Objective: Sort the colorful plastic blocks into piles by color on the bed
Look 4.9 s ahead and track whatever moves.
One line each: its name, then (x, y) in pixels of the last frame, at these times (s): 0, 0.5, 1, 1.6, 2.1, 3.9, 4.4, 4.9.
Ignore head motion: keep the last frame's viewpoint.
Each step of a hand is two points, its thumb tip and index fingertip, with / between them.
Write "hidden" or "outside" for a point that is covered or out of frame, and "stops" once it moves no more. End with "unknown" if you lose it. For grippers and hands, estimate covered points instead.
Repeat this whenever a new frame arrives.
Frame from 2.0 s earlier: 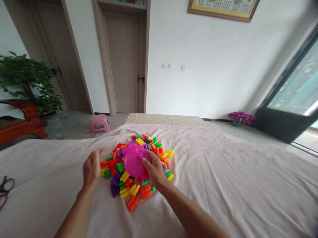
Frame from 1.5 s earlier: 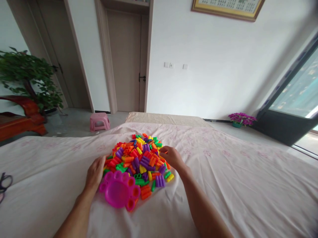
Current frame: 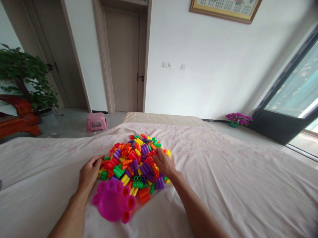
orange plastic block: hidden hidden (164, 151) (178, 148) (179, 142) stops
yellow plastic block: hidden hidden hidden (168, 154) (168, 154) (194, 146) stops
orange peg block: hidden hidden hidden hidden hidden (96, 158) (94, 157) (84, 155)
left hand: (101, 159)/(103, 158) (101, 159)/(103, 157) (101, 158)/(103, 157) (100, 157)/(102, 156) (100, 155)/(99, 158) (95, 159)/(95, 158) (95, 159)/(92, 157) (94, 158)/(90, 154)
right hand: (153, 155)/(154, 157) (162, 148)/(159, 146) (165, 154)/(164, 147) (183, 152)/(178, 147) (178, 151)/(177, 144) (193, 152)/(190, 147) (182, 150)/(180, 143) (168, 151)/(165, 152)

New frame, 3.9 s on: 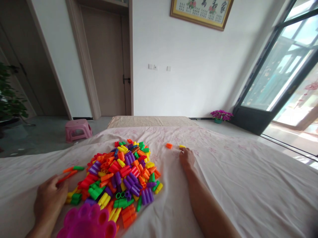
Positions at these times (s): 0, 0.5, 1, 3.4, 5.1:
yellow plastic block: hidden hidden hidden (160, 153) (180, 146)
orange peg block: (68, 175) (65, 175) (50, 175) (53, 175) (53, 175)
left hand: (67, 178)/(67, 176) (67, 178)/(63, 175) (65, 177)/(61, 171) stops
right hand: (183, 152)/(180, 148) (171, 152)/(169, 145) (156, 155)/(153, 157) (163, 151)/(161, 153) (150, 159)/(147, 151)

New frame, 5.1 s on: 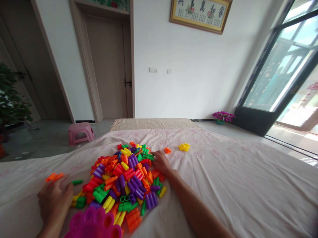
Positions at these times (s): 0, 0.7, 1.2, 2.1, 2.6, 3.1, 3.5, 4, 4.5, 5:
yellow plastic block: hidden (156, 154) (154, 156) (153, 153) (167, 151) (178, 150) (185, 149) stops
green plastic block: hidden (154, 163) (154, 163) (154, 163) (154, 163) (154, 163) (154, 163) (158, 158) (160, 154) (156, 146)
left hand: (71, 180)/(67, 174) (70, 182)/(69, 175) (72, 176)/(73, 172) (109, 170)/(108, 166) (74, 178)/(74, 175) (77, 177)/(77, 175) stops
right hand: (153, 161)/(150, 154) (157, 155)/(156, 153) (156, 154)/(155, 154) (156, 152)/(154, 151) unknown

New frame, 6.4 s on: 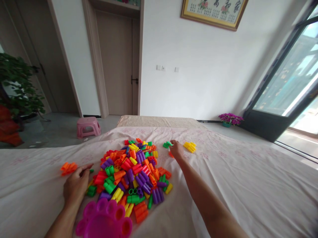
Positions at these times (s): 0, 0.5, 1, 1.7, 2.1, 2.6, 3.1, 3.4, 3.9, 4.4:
green plastic block: hidden (162, 179) (162, 179) (163, 168) (174, 144) (168, 144) stops
green single peg block: hidden hidden hidden (170, 180) (170, 180) (170, 180) (170, 180) (170, 180) (176, 145) (173, 146)
right hand: (172, 146)/(170, 142) (166, 150)/(162, 147) (166, 175)/(159, 176) (167, 171)/(165, 167) (175, 148)/(175, 146) (174, 149)/(170, 146) (172, 181)/(168, 178) (174, 181)/(169, 179) (174, 147)/(175, 146) (170, 156)/(171, 152)

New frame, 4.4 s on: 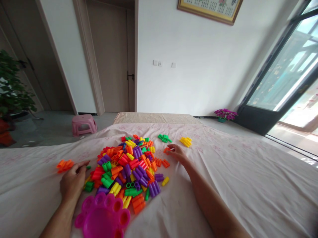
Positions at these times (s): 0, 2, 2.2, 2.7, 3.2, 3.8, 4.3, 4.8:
orange plastic block: (165, 163) (164, 154) (172, 152) (170, 151) stops
yellow single peg block: (165, 181) (165, 181) (165, 181) (165, 181) (165, 181) (165, 181) (186, 146) (196, 150)
left hand: (85, 165)/(87, 163) (73, 171)/(75, 168) (74, 171)/(77, 168) stops
right hand: (167, 151)/(167, 147) (164, 158)/(165, 151) (170, 154)/(171, 149) (171, 155)/(171, 149) (172, 158)/(168, 151) (166, 187)/(164, 180) (184, 148)/(184, 149) (183, 150)/(181, 147)

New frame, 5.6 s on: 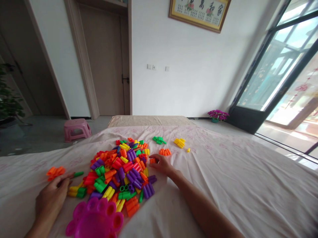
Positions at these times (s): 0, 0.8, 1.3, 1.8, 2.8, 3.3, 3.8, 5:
yellow single peg block: (188, 150) (188, 150) (184, 145) (181, 140) (181, 137) stops
orange plastic block: (153, 161) (167, 153) (166, 156) stops
yellow plastic block: hidden hidden hidden (147, 151) (147, 151) (157, 145) (172, 142) (172, 142)
right hand: (151, 164)/(149, 157) (166, 154)/(166, 149) (181, 150)/(184, 144) (176, 145)/(181, 143) (154, 153)/(150, 148) (156, 148)/(155, 141) (174, 143)/(172, 139) (168, 146)/(167, 146)

